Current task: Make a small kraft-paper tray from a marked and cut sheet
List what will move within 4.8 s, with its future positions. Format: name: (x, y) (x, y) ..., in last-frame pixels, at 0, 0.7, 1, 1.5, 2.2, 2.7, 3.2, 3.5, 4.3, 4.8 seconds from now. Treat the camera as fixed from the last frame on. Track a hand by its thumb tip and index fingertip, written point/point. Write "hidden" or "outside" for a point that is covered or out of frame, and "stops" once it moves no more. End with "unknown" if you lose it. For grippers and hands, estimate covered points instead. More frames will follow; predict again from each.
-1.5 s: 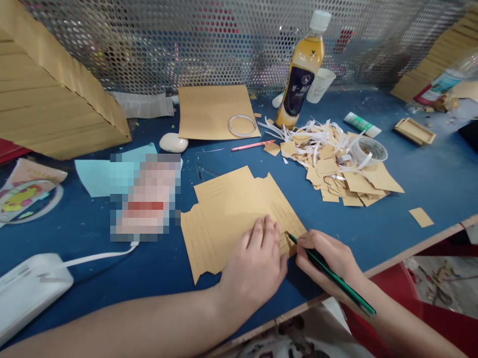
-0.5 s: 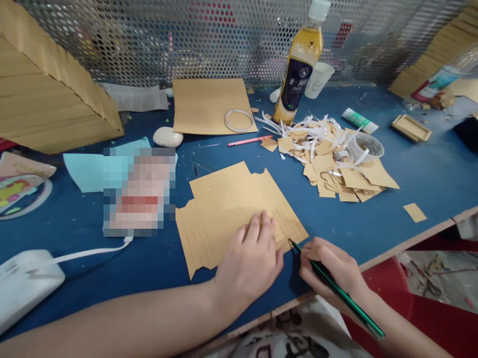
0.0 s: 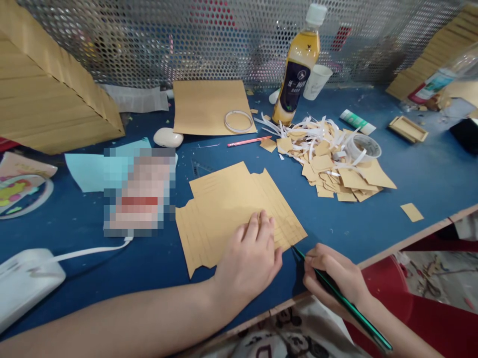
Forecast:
green utility knife: (341, 297) (334, 205) (324, 212) (323, 211) (322, 209) (324, 199) (319, 200) (317, 199) (314, 195) (316, 193)
right hand: (309, 265)/(313, 278) (299, 211)/(307, 213) (290, 213)/(307, 220) (290, 215)/(306, 220) (294, 211)/(310, 216) (296, 208)/(310, 208) (291, 214)/(304, 212) (290, 213)/(303, 211) (288, 208)/(304, 207) (288, 208)/(305, 204)

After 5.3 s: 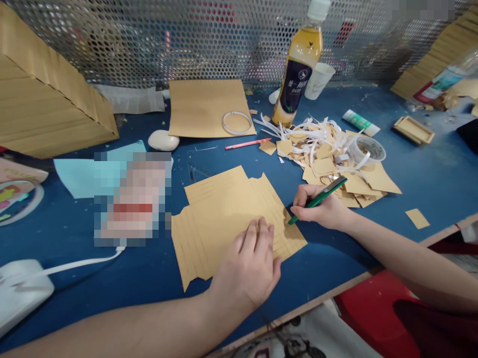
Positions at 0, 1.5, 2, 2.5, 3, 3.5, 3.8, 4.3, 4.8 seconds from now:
green utility knife: (318, 199) (325, 208) (329, 206) (331, 205) (333, 213) (339, 228) (341, 228) (347, 229) (358, 216)
right hand: (289, 212)/(306, 209) (292, 211)/(312, 216) (298, 208)/(317, 214) (299, 208)/(319, 214) (297, 226)/(304, 224) (311, 231)/(305, 236) (312, 231)/(306, 238) (317, 231)/(312, 239) (328, 202)/(327, 224)

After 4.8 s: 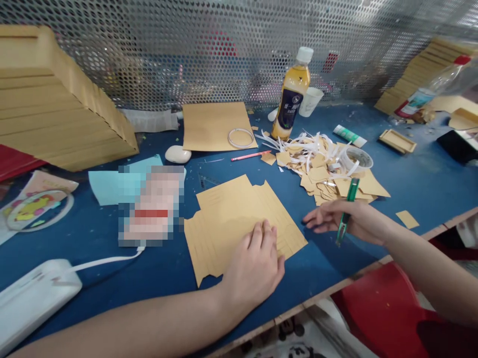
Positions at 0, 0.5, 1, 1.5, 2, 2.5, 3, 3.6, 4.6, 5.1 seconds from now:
notched kraft-paper sheet: (239, 227) (239, 227) (239, 227) (239, 227) (240, 223) (257, 115) (261, 216) (261, 208) (258, 203) (258, 203)
green utility knife: (347, 212) (309, 223) (331, 180) (284, 166) (287, 169) (290, 171) (293, 174) stops
small kraft-paper corner offcut: (300, 241) (297, 240) (313, 186) (285, 154) hidden hidden hidden hidden hidden hidden
left hand: (280, 253)/(276, 228) (280, 254)/(276, 228) (283, 255)/(276, 228) (289, 273)/(294, 251) (280, 256)/(285, 238) (311, 332)/(329, 305) (281, 288)/(288, 258) (256, 229)/(255, 232) (253, 231)/(262, 224) (254, 233)/(263, 231)
right hand: (322, 203)/(323, 223) (295, 239)/(309, 244) (316, 192)/(328, 200) (290, 169)/(284, 162) (246, 181)/(248, 172) (327, 115)/(328, 102) (302, 237)/(289, 238) (284, 221)/(286, 226) (274, 223)/(284, 221) (273, 224)/(283, 221)

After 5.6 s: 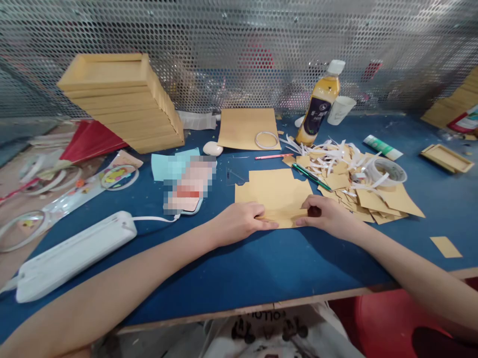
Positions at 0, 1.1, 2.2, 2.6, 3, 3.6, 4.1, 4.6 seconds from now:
clear plastic set square: (235, 175) (235, 175) (234, 159) (233, 152) hidden hidden hidden hidden
left hand: (267, 225)/(278, 227) (266, 228)/(278, 227) (266, 227)/(276, 226) (264, 222)/(275, 219) (268, 222)/(273, 216) (259, 220)/(267, 221) (261, 220)/(266, 221) (263, 220)/(272, 218)

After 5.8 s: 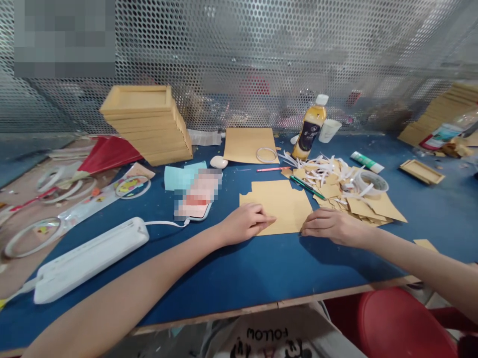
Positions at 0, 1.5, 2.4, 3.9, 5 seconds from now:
notched kraft-paper sheet: (276, 208) (276, 218) (274, 212) stops
clear plastic set square: (308, 226) (311, 202) stops
left hand: (269, 224)/(277, 221) (278, 258)/(270, 255) (271, 232)/(263, 237) (272, 237)/(261, 238) (273, 236)/(263, 238)
right hand: (319, 234)/(300, 236) (300, 251)/(291, 248) (290, 229)/(296, 233) (297, 232)/(302, 235) (298, 232)/(299, 227)

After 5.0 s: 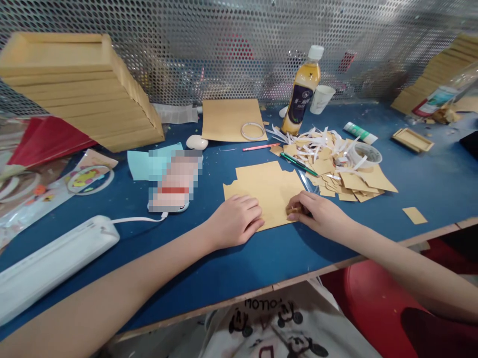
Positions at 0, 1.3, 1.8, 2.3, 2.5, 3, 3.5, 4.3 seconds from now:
clear plastic set square: (305, 181) (317, 195) (262, 263) (256, 264) (257, 264) (259, 264) (278, 261) (296, 260)
left hand: (264, 221)/(253, 223) (265, 221)/(269, 217) stops
right hand: (291, 213)/(291, 208) (302, 180)/(308, 187) (257, 233)/(270, 249) (256, 235)/(268, 251) (256, 237)/(268, 251) (257, 235)/(268, 250) (274, 231)/(287, 247) (289, 225)/(304, 245)

